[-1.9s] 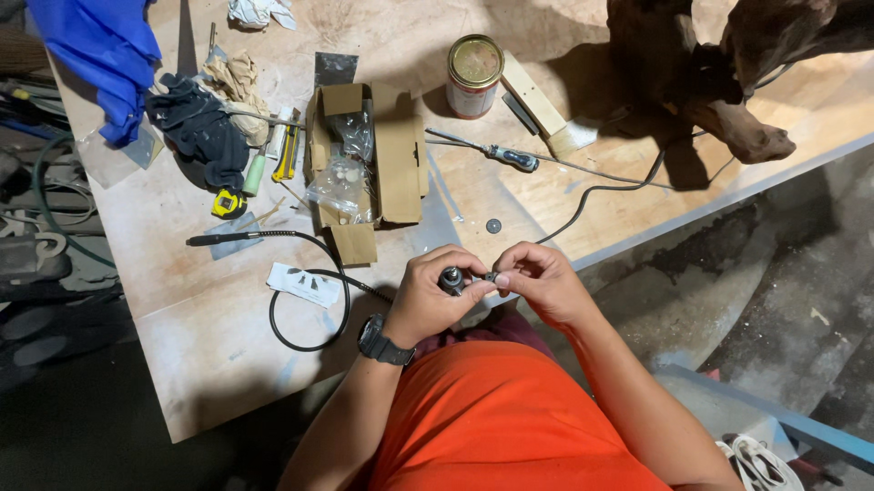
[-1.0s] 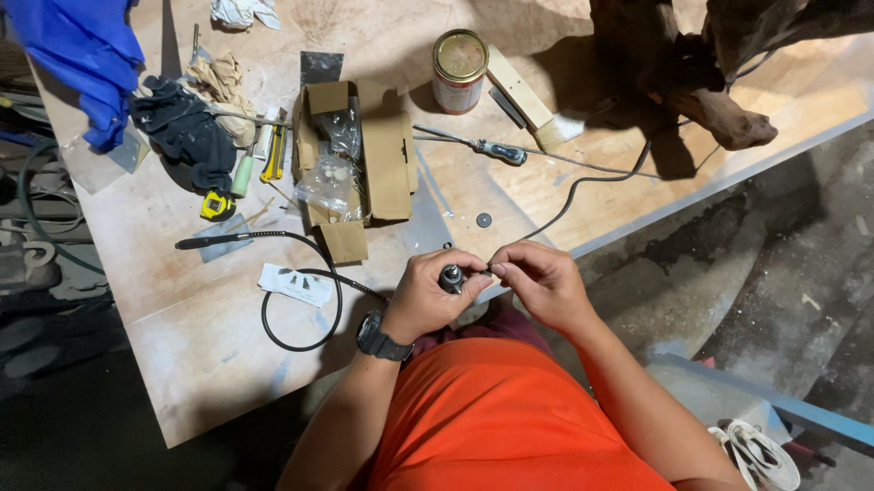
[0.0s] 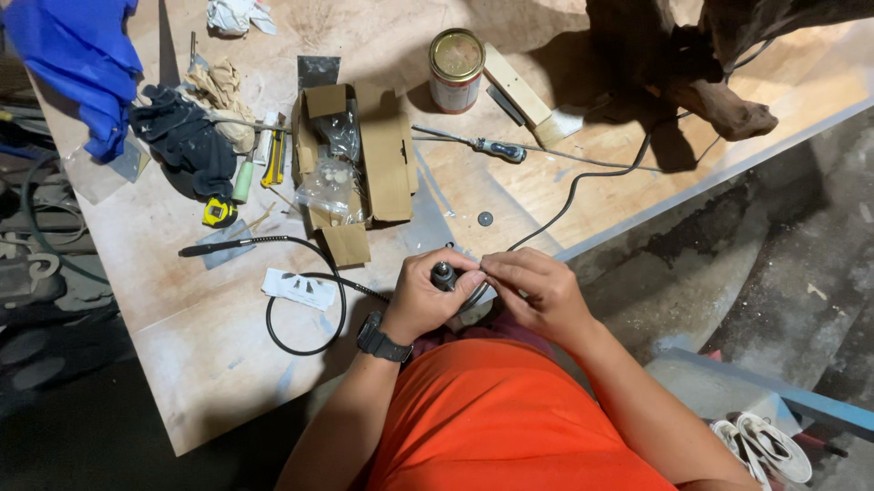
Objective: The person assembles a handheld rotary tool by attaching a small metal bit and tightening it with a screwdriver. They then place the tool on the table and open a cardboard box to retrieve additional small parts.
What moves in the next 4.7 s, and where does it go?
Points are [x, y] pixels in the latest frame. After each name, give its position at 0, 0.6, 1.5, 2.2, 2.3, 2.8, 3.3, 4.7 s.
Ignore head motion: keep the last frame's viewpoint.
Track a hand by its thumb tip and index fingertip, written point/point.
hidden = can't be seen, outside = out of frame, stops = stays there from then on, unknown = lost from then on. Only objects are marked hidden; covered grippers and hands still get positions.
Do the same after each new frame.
black corded rotary tool: [445, 278] [450, 274] [443, 265] [498, 254] [513, 252] [529, 242] [532, 230] [446, 223]
left hand: [480, 273]/[479, 268] [488, 274]/[487, 269] [485, 263]/[478, 254] [536, 264]/[531, 252] [541, 260]/[541, 251] [538, 247]/[546, 244] [537, 241]/[537, 229] [537, 229]/[524, 229]
right hand: [486, 276]/[479, 270] [494, 271]/[488, 270] [478, 280]/[483, 258] [548, 266]/[550, 254] [551, 267]/[552, 257] [563, 249]/[557, 246] [564, 242]/[557, 228] [586, 230]/[580, 210]

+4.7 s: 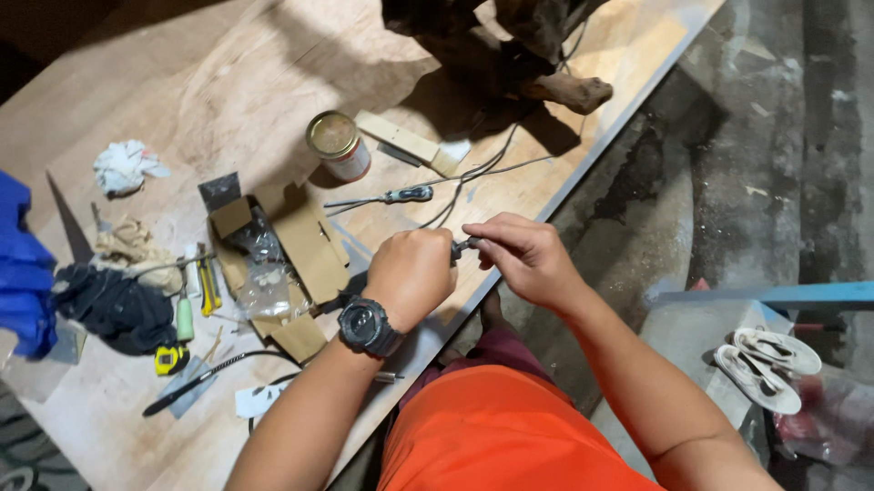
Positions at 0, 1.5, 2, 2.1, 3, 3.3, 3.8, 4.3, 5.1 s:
black corded rotary tool: [363, 285] [358, 374] [366, 369] [370, 367] [388, 329] [385, 328] [382, 314] [368, 349] [394, 326]
small gray cutting disc: [422, 258] [422, 258] [417, 263] [416, 263] [400, 270] [397, 289] [389, 287] [377, 285] [375, 294]
left hand: [445, 257]/[436, 261] [323, 354]/[362, 368] [339, 345]/[370, 355] [344, 346]/[378, 356] [368, 303]/[393, 320] [367, 298]/[392, 320] [361, 290]/[388, 312] [354, 278]/[376, 314] [376, 273]/[413, 301]
right hand: [480, 243]/[466, 229] [463, 271]/[458, 270] [430, 262]/[426, 258] [422, 264]/[421, 260] [408, 265]/[404, 270] [406, 283]/[409, 282] [395, 280]/[390, 272] [391, 277]/[389, 265] [394, 287]/[385, 281]

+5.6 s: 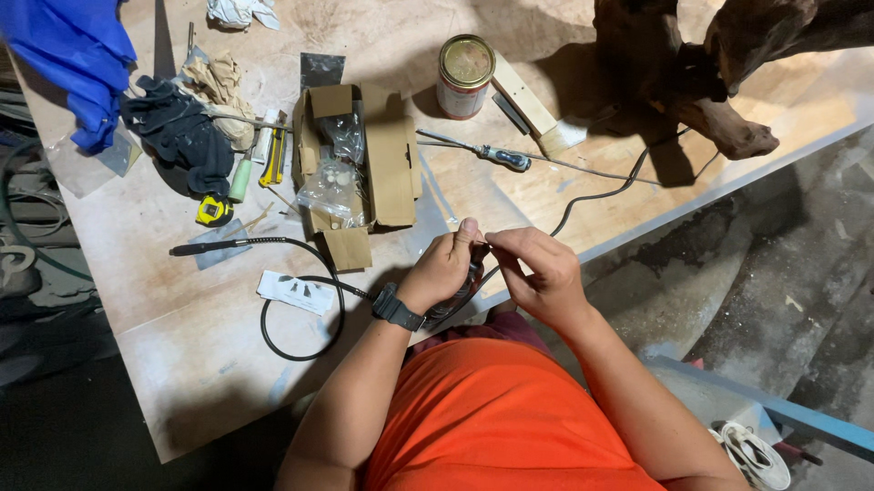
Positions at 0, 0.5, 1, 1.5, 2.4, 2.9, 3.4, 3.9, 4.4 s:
black corded rotary tool: [463, 282] [467, 279] [467, 276] [472, 269] [436, 263] [425, 257] [408, 289] [396, 303] [396, 303]
small gray cutting disc: [483, 244] [490, 240] [488, 235] [481, 254] [437, 232] [422, 228] [398, 268] [382, 281] hidden
screwdriver with blue and black handle: [492, 153] [492, 153] [492, 153] [492, 153] [486, 154] [479, 184] [466, 195] stops
left hand: [467, 213]/[489, 254] [473, 217]/[489, 263] [474, 210]/[485, 263] [467, 220]/[481, 266] [395, 219]/[453, 250] [380, 218]/[438, 242] [355, 259]/[420, 272] [325, 292]/[396, 285] [353, 286]/[387, 296]
right hand: [495, 244]/[486, 245] [502, 240]/[498, 224] [501, 241]/[490, 231] [506, 262]/[494, 224] [502, 172]/[502, 151] [484, 208]/[494, 199] [456, 265]/[447, 237] [417, 331]/[401, 298] [409, 321]/[405, 288]

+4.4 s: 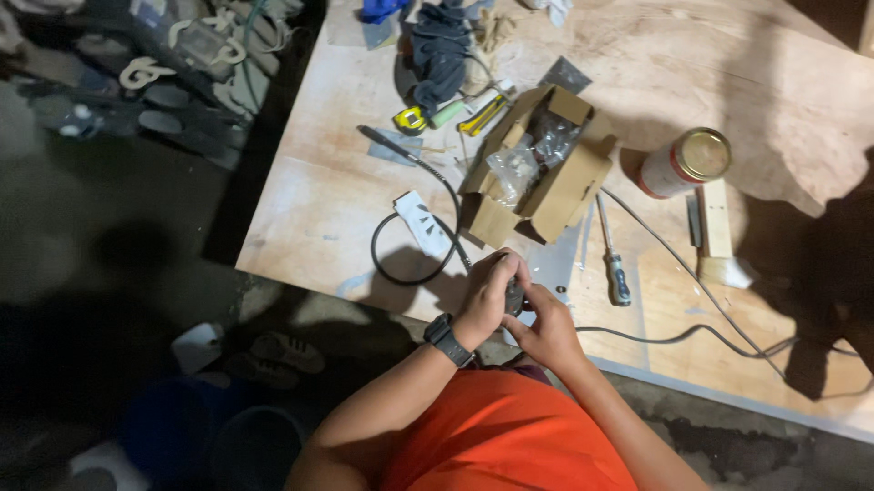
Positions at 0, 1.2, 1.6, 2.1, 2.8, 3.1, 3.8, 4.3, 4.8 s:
black corded rotary tool: [513, 296] [537, 297] [556, 280] [577, 276] [619, 288] [634, 291] stops
small gray cutting disc: hidden [560, 280] [585, 251] [602, 251] [668, 284] [688, 290] [688, 277] stops
left hand: [512, 257]/[525, 286] [571, 277]/[580, 278] [575, 309]/[580, 248] [605, 283]/[598, 268] [635, 307]/[632, 287] [651, 310]/[651, 288] [648, 299]/[653, 285] [643, 304]/[648, 283] [644, 306]/[649, 290]
right hand: [500, 318]/[515, 291] [523, 316]/[533, 294] [541, 301]/[548, 293] [551, 300]/[562, 299] [703, 292]/[698, 292] [722, 301]/[712, 299] [713, 295]/[708, 291] [688, 294]/[699, 288] [682, 287]/[699, 287]

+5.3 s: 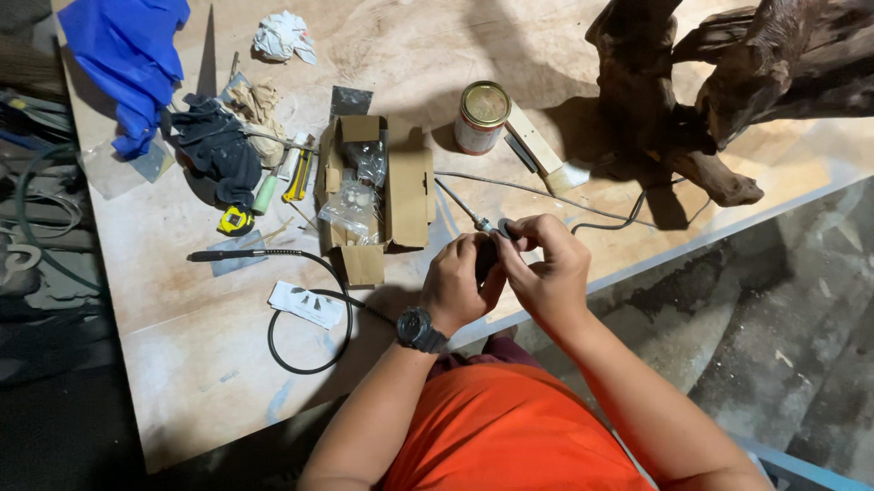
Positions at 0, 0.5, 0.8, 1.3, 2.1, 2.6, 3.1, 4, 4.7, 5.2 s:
black corded rotary tool: [485, 259] [492, 260] [495, 263] [502, 271] [499, 280] [502, 281] [492, 279] [498, 282] [489, 291] [491, 296]
small gray cutting disc: [508, 229] [518, 230] [526, 238] [535, 247] [538, 263] [542, 268] [527, 259] [532, 261] [523, 273] [527, 284]
left hand: [508, 261]/[491, 243] [506, 266]/[496, 253] [514, 272]/[505, 254] [519, 279]/[510, 257] [519, 293]/[516, 268] [516, 294]/[512, 271] [506, 290]/[501, 268] [512, 293]/[502, 267] [506, 300]/[500, 305] [507, 304]/[502, 313]
right hand: [504, 231]/[511, 231] [533, 238]/[529, 236] [545, 235]/[540, 232] [539, 246]/[550, 241] [549, 256]/[560, 259] [551, 265]/[559, 268] [544, 255]/[553, 252] [536, 262]/[545, 259] [533, 268]/[534, 266] [535, 278]/[540, 282]

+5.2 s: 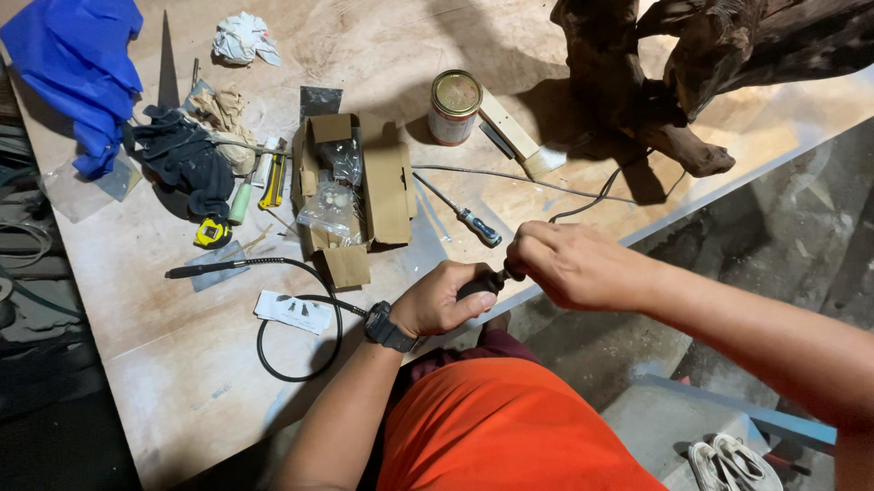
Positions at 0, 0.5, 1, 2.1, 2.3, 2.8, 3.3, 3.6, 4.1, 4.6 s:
black corded rotary tool: [479, 285] [486, 268] [481, 277] [463, 288] [460, 278] [451, 266] [407, 281] [413, 296] [424, 290] [433, 253]
small gray cutting disc: [513, 270] [516, 241] [515, 254] [495, 273] [490, 257] [475, 242] [417, 226] [415, 228] [420, 215] hidden
left hand: [496, 292]/[491, 301] [498, 278]/[484, 260] [492, 282]/[492, 279] [480, 298]/[474, 305] [475, 285]/[465, 282] [460, 270]/[448, 261] [421, 254]/[419, 266] [420, 257]/[433, 266] [428, 249]/[440, 261] [442, 247]/[434, 255]
right hand: [521, 264]/[526, 267] [519, 236]/[525, 255] [526, 246]/[526, 248] [497, 268]/[506, 269] [494, 254]/[503, 254] [476, 237]/[483, 249] [427, 226]/[420, 222] [421, 230]/[408, 226] [420, 216]/[426, 219] [427, 211]/[456, 208]

